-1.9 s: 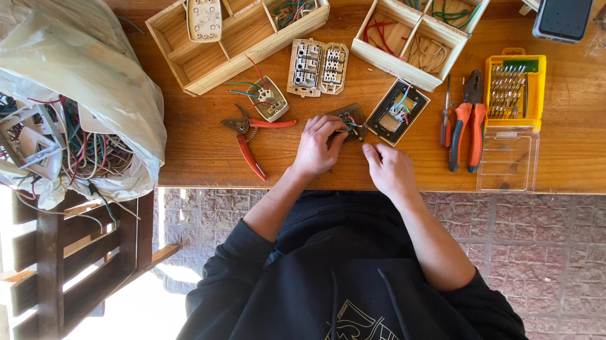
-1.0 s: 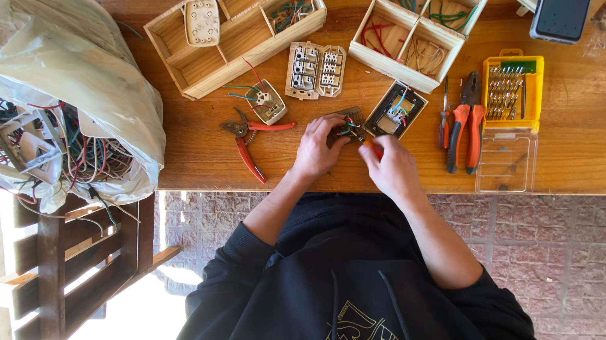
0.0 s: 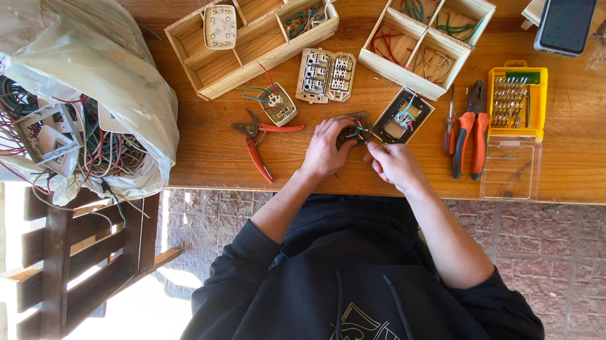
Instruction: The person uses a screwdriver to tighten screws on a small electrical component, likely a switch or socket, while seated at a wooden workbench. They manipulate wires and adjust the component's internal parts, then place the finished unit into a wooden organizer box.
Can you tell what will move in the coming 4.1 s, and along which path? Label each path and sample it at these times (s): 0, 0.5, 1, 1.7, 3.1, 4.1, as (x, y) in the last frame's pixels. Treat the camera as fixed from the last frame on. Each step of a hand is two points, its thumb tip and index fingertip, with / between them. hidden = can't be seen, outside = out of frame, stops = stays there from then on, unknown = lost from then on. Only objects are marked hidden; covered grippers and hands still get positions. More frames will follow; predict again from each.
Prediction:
red and yellow screwdriver: (373, 146) (386, 150) (387, 148) (381, 148) (375, 151) (379, 146)
left hand: (357, 141)/(354, 123) (352, 143)/(348, 112) (356, 144)/(348, 116) stops
right hand: (370, 145)/(365, 161) (385, 157)/(383, 146) (379, 146)/(379, 141) (375, 154)/(386, 141) (365, 151)/(376, 142) (366, 145)/(372, 144)

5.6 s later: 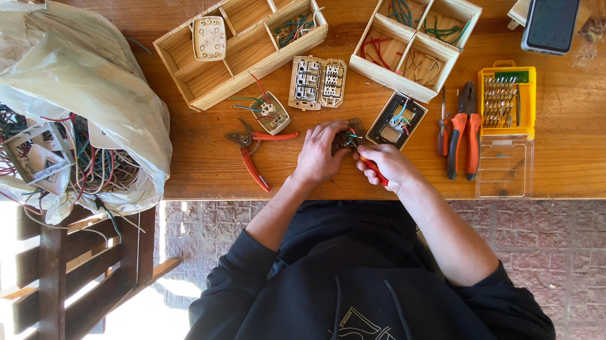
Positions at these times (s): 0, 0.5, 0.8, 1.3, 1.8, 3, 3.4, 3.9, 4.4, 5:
small dark brown socket with wires: (347, 136) (347, 137) (348, 137) (347, 137) (348, 136) (375, 108) stops
red and yellow screwdriver: (371, 167) (370, 168) (369, 170) (378, 185) (399, 182) (386, 168) (388, 170) (388, 170) (399, 166) (372, 127)
beige triple socket block with cut corners: (332, 83) (332, 83) (332, 83) (332, 83) (332, 83) (342, 123) (345, 132) (345, 132) (345, 132) (338, 136)
four-compartment wooden box of wires: (417, 33) (417, 33) (417, 33) (417, 33) (417, 33) (417, 33) (418, 31) (394, 38) (379, 39) (379, 39)
left hand: (348, 152)/(345, 128) (347, 152)/(345, 128) (347, 151)/(345, 128) (338, 151)/(341, 118) (343, 144)/(338, 114) (352, 143)/(342, 105) (359, 89)/(362, 66) (350, 79)/(350, 76) (345, 132)/(341, 114) (346, 155)/(332, 125)
right hand: (358, 148)/(355, 158) (359, 147)/(354, 157) (359, 147)/(354, 158) (367, 164)/(362, 174) (394, 160)/(386, 168) (373, 163)/(378, 161) (373, 163)/(377, 161) (375, 167)/(380, 164) (393, 169)/(395, 154) (370, 126)/(372, 123)

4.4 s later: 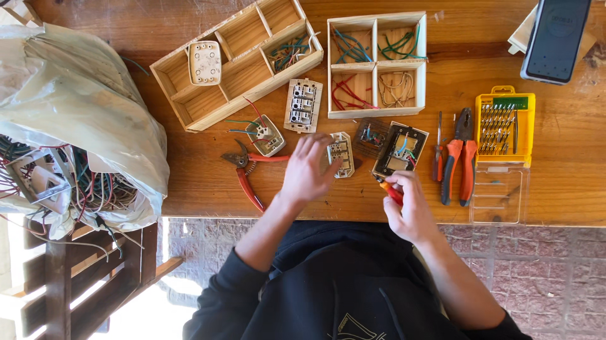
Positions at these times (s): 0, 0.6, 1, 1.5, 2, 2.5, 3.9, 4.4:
red and yellow screwdriver: (392, 193) (364, 160) (357, 161) (353, 160) (347, 154) (349, 155) (347, 163) (349, 163)
left hand: (338, 158)/(335, 141) (340, 178)/(326, 149) (338, 178)/(334, 145) (345, 179)/(336, 147) stops
right hand: (387, 195)/(389, 181) (362, 159)/(364, 158) (355, 161)/(353, 160) (347, 162)/(347, 145) (354, 156)/(348, 147) (348, 156)/(351, 148) (357, 163)/(348, 159) (358, 165)/(351, 157)

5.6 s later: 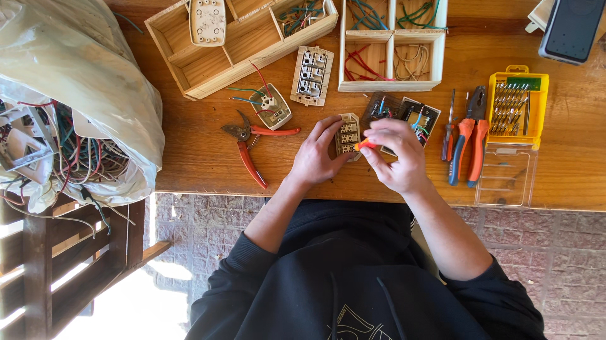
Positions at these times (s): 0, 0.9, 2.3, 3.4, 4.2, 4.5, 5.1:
red and yellow screwdriver: (365, 144) (362, 147) (362, 145) (369, 161) stops
short cream wire piece: hidden hidden hidden hidden (417, 53) (413, 115) (368, 163)
right hand: (363, 144)/(369, 137) (366, 149)/(366, 141) (368, 144)/(365, 141) (419, 55)/(419, 64) (424, 47)/(420, 55) (420, 117)/(412, 113) (372, 165)/(372, 167)

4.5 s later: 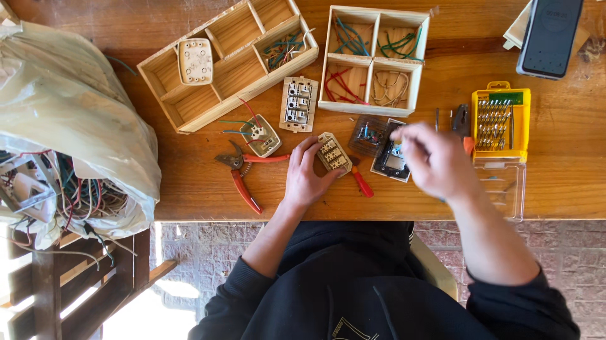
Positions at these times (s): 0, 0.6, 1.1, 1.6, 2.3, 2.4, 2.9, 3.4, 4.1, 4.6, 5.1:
short cream wire piece: (394, 142) (358, 184) (357, 187) (359, 195) (362, 192) (361, 192) (364, 190) (360, 189) (361, 186) (368, 184) (369, 183)
left hand: (343, 171)/(321, 143) (345, 179)/(324, 145) (336, 173)/(322, 148) (348, 200)/(354, 193) (356, 196)/(354, 194) (356, 195)/(353, 193) (350, 190)/(348, 188) (348, 188)/(346, 186) (342, 186)/(340, 184) (339, 187)/(338, 184) (334, 184)/(333, 182)
right hand: (401, 144)/(394, 139) (363, 186)/(363, 188) (364, 190)/(361, 190) (370, 196)/(368, 194) (369, 194)/(371, 190) (367, 192)/(371, 190) (363, 192)/(364, 185) (363, 192)/(366, 189) (370, 186)/(371, 185) (373, 183)/(376, 182) (364, 189)/(369, 177)

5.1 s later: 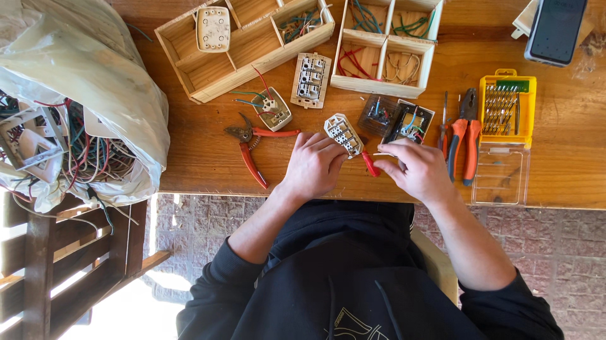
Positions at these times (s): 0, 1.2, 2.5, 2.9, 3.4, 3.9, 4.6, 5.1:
short cream wire piece: (381, 154) (371, 160) (374, 157) (373, 157) (370, 155) stops
left hand: (346, 155)/(344, 155) (352, 158)/(340, 123) stops
right hand: (375, 160)/(381, 149) (382, 165)/(383, 167) (377, 159)/(381, 162) (372, 157)/(377, 162) (369, 155)/(373, 158) (366, 159)/(370, 162) (362, 158)/(371, 151) (370, 163)/(370, 161)

